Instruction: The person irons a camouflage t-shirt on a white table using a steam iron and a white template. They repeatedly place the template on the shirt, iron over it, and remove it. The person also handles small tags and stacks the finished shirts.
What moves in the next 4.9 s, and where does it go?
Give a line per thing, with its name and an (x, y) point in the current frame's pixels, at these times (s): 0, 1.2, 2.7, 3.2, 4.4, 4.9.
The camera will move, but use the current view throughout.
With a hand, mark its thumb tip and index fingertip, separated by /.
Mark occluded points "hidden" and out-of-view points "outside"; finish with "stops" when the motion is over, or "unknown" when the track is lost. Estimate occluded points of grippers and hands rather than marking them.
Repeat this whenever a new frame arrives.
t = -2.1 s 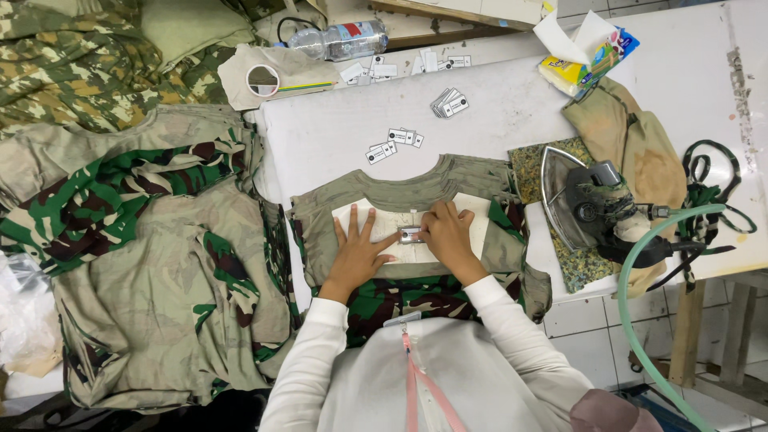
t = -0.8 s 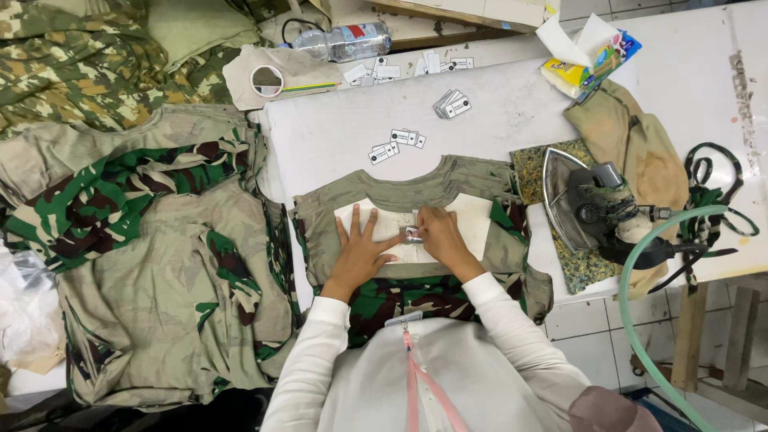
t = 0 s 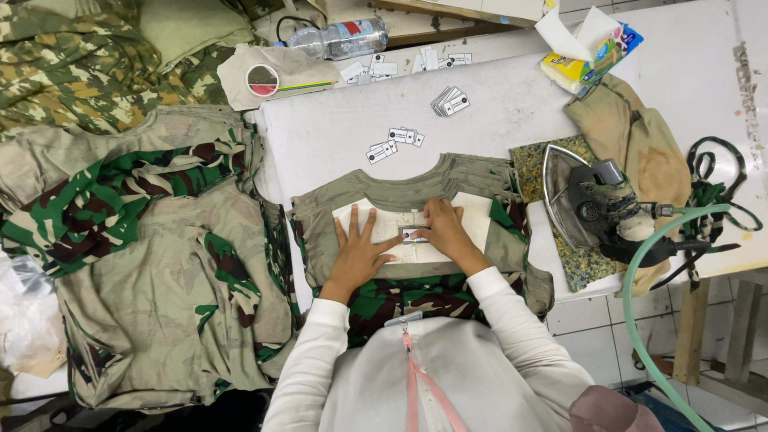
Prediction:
steam iron: (589, 204) (455, 237) (555, 203) (595, 204) stops
white template with window: (409, 230) (403, 230) (234, 269) stops
camouflage t-shirt: hidden hidden hidden (435, 345) (432, 293) (424, 232)
left hand: (399, 258)/(404, 236) (398, 261)/(403, 238) (381, 350)/(380, 332) (379, 347)/(384, 338) (349, 280)/(350, 275) (380, 216)/(387, 192)
right hand: (417, 238)/(426, 219) (434, 251)/(456, 224) (541, 176)/(571, 170) (476, 339)/(476, 327) (521, 261)/(520, 253) (474, 201)/(476, 189)

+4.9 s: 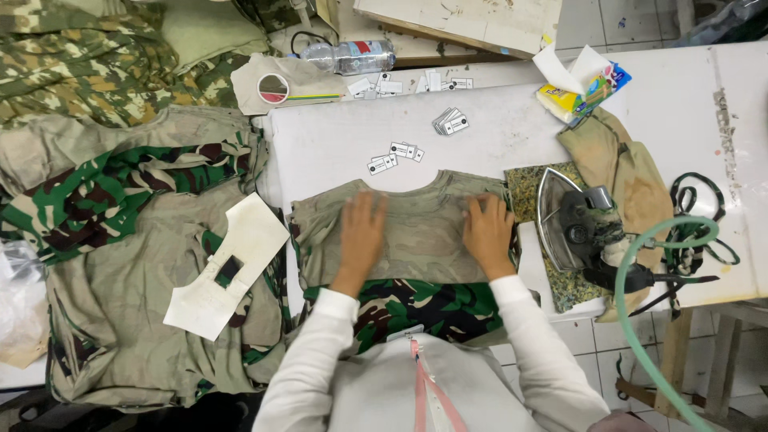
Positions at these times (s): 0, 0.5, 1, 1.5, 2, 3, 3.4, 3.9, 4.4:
white template with window: (226, 268) (226, 268) (226, 268) (226, 268) (226, 268) (230, 257) (355, 215) (398, 237) (406, 238)
camouflage t-shirt: (418, 240) (399, 246) (399, 241) (402, 245) stops
left hand: (376, 221)/(384, 198) (450, 298)/(467, 281) (451, 303)/(462, 289) (353, 214)/(355, 189) (403, 267)/(419, 252) (183, 299)/(171, 299) (286, 218)/(266, 186) (344, 234)/(313, 221) (375, 246)/(369, 218)
right hand: (467, 213)/(470, 201) (499, 227)/(505, 215) (441, 234)/(439, 207) (443, 242)/(442, 216) (437, 247)/(428, 229) (382, 296)/(363, 280) (475, 226)/(476, 208) (444, 236)/(448, 210) (447, 239)/(451, 215)

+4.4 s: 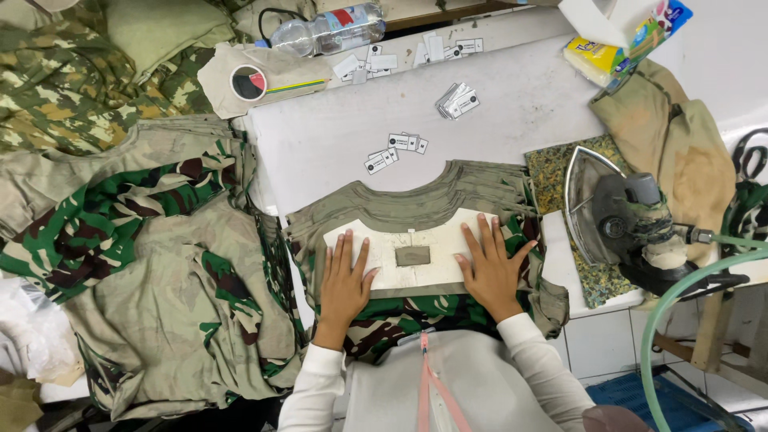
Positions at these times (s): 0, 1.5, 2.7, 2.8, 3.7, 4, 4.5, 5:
small white tag: hidden hidden hidden hidden hidden (400, 144) (409, 212) (408, 264)
left hand: (379, 269)/(369, 239) (370, 262)/(367, 238) (381, 275)/(374, 243) (381, 276)/(374, 244) (385, 275)/(373, 238) (385, 276)/(373, 239) (385, 279)/(379, 242) (387, 283)/(399, 260)
right hand: (458, 253)/(461, 226) (461, 240)/(457, 227) (463, 251)/(458, 233) (462, 253)/(457, 235) (384, 162)/(380, 152) (415, 153)/(414, 152) (416, 210)/(420, 195) (426, 252)/(427, 255)

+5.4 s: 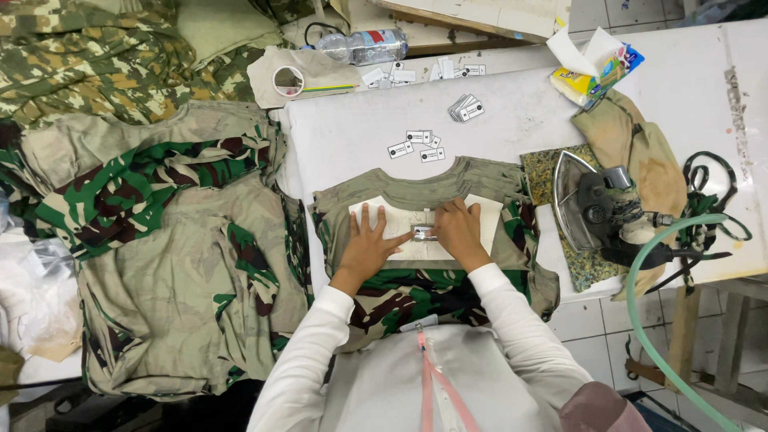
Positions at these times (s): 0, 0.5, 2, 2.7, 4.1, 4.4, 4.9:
steam iron: (599, 209) (599, 209) (468, 227) (465, 233) (594, 220) stops
white template with window: (422, 229) (422, 229) (414, 230) (414, 229) (235, 244) stops
left hand: (401, 251)/(413, 233) (401, 251)/(413, 232) (401, 251)/(412, 234) (383, 240)/(353, 221) (370, 339)/(383, 328) (376, 321)/(375, 324) (378, 308)/(379, 310)
right hand: (436, 230)/(440, 227) (436, 231)/(439, 230) (469, 238)/(469, 210) (457, 230)/(474, 217) (605, 198)/(643, 172) (479, 322)/(475, 313) (494, 341)/(489, 328)

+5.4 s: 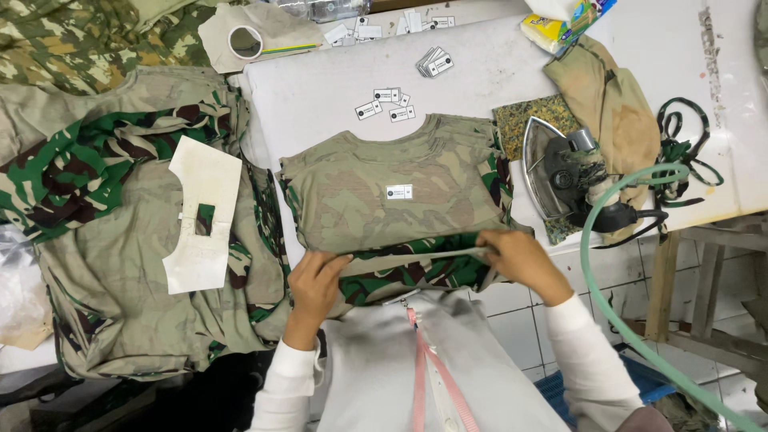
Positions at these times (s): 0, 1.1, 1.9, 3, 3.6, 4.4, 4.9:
white template with window: (202, 217) (202, 217) (202, 217) (202, 217) (202, 217) (198, 217) (396, 180)
camouflage t-shirt: (408, 260) (390, 199) (397, 199) (384, 204) (397, 203) stops
left hand: (339, 257)/(351, 257) (425, 232)/(434, 220) (331, 168)/(309, 142) (426, 252)/(433, 251) (382, 208)/(389, 186) (160, 264)/(141, 280) (307, 161)/(299, 154)
right hand: (487, 256)/(478, 240) (424, 200)/(415, 176) (462, 179)/(481, 167) (446, 145)/(448, 152) (425, 199)/(418, 175) (387, 240)/(369, 223) (503, 179)/(531, 163)

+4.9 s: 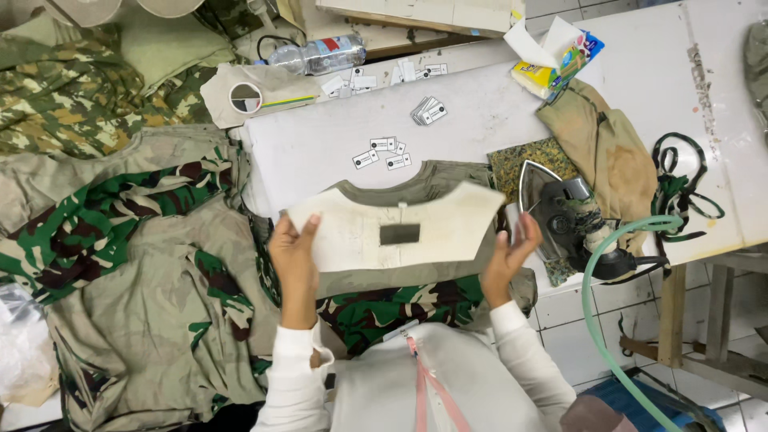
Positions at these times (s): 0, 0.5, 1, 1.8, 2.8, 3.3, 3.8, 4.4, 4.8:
left hand: (312, 217)/(303, 211) (334, 220)/(324, 201) (371, 248)/(358, 216) (363, 243)/(359, 217) (338, 200)/(341, 196) (374, 243)/(369, 216) (375, 246)/(370, 217) (377, 249)/(369, 219) (379, 254)/(377, 223)
right hand: (503, 232)/(530, 216) (433, 216)/(434, 193) (429, 228)/(437, 202) (434, 226)/(434, 208) stops

